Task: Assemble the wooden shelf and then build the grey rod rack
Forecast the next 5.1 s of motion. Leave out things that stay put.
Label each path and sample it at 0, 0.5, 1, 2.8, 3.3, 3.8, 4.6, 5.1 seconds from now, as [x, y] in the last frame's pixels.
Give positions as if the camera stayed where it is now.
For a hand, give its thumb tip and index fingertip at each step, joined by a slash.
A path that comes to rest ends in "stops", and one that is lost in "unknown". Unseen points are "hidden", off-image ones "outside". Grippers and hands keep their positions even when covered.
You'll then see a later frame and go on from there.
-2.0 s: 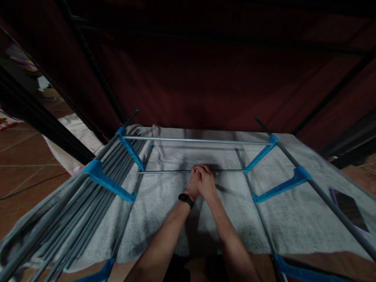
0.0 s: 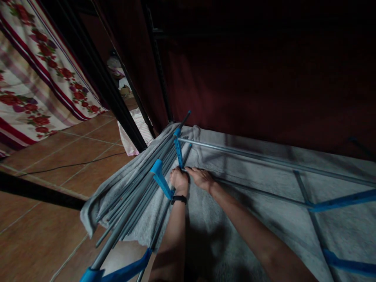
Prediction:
grey metal rod: [236, 186] [236, 185] [238, 186] [239, 186] [239, 185] [240, 186] [242, 187] [245, 187]
right hand: [193, 174]/[185, 169] [196, 173]/[188, 167] [197, 174]/[189, 168] [198, 174]/[190, 167] [198, 174]/[190, 168] [198, 174]/[190, 168] stops

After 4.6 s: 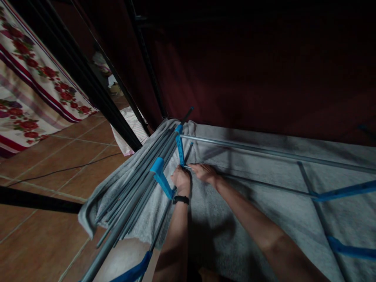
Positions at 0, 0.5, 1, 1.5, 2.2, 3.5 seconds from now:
grey rack side frame with blue brackets: [355, 251] [355, 251] [355, 251] outside outside outside
grey metal rod: [240, 179] [242, 179] [237, 176] [239, 176] [238, 175] [233, 174]
right hand: [193, 170]/[188, 166] [195, 170]/[190, 165] [232, 181]/[226, 171] [326, 221]/[339, 216] [321, 198]/[320, 196] [311, 197]/[311, 191]

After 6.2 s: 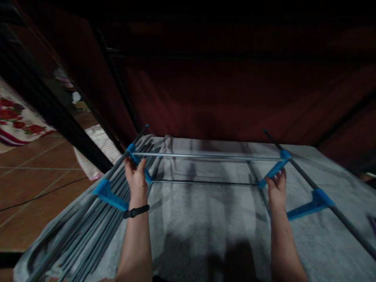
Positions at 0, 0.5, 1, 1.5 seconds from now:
grey rack side frame with blue brackets: [113, 200] [116, 195] [119, 195] [119, 196]
left hand: [143, 159]/[129, 152] [138, 151]/[130, 145] [138, 151]/[134, 145] [138, 151]/[135, 146]

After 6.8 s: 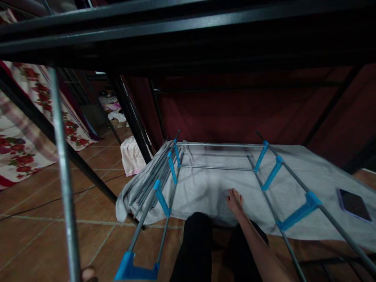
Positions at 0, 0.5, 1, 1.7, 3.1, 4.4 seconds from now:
grey metal rod: hidden hidden [224, 192] [220, 167] [220, 157] [216, 153]
right hand: [228, 197]/[227, 191] [239, 187]/[233, 185] [242, 171]/[244, 170] [232, 169]/[233, 168] [227, 158]/[229, 159] [227, 153]/[227, 154]

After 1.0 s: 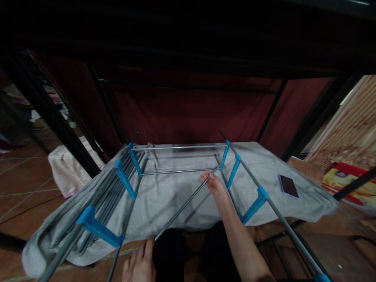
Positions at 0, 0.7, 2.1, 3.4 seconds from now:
grey metal rod: [189, 200] [187, 171] [186, 161] [182, 157]
left hand: [144, 253]/[154, 233] [156, 178]/[158, 169] [140, 169]/[132, 163] unknown
right hand: [208, 173]/[209, 173] [199, 171]/[200, 171] [193, 161]/[196, 162] [193, 156]/[194, 157]

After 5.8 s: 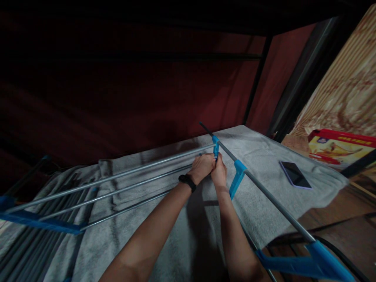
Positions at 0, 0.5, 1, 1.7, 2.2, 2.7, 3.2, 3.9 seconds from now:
grey rack side frame with blue brackets: [236, 181] [236, 180] [249, 185] [244, 182] [244, 183] [258, 186] [250, 193] [243, 195]
grey metal rod: [157, 196] [157, 196] [157, 196] [157, 196] [157, 196] [157, 196] [162, 201] [161, 203]
grey metal rod: [146, 182] [146, 181] [138, 180] [155, 189] [154, 193] [171, 231] [172, 222] [172, 222]
left hand: [214, 160]/[213, 162] [216, 160]/[212, 160] [210, 161]/[211, 157] [214, 162]/[216, 160] [213, 165]/[214, 165] [235, 213]/[238, 207] [178, 195]/[175, 191] [182, 199]/[184, 196]
right hand: [215, 163]/[216, 154] [215, 163]/[215, 156] [217, 163]/[217, 159] [217, 163]/[216, 157] [218, 162]/[217, 157] [221, 163]/[223, 159] [220, 167]/[222, 162] [216, 167]/[217, 164]

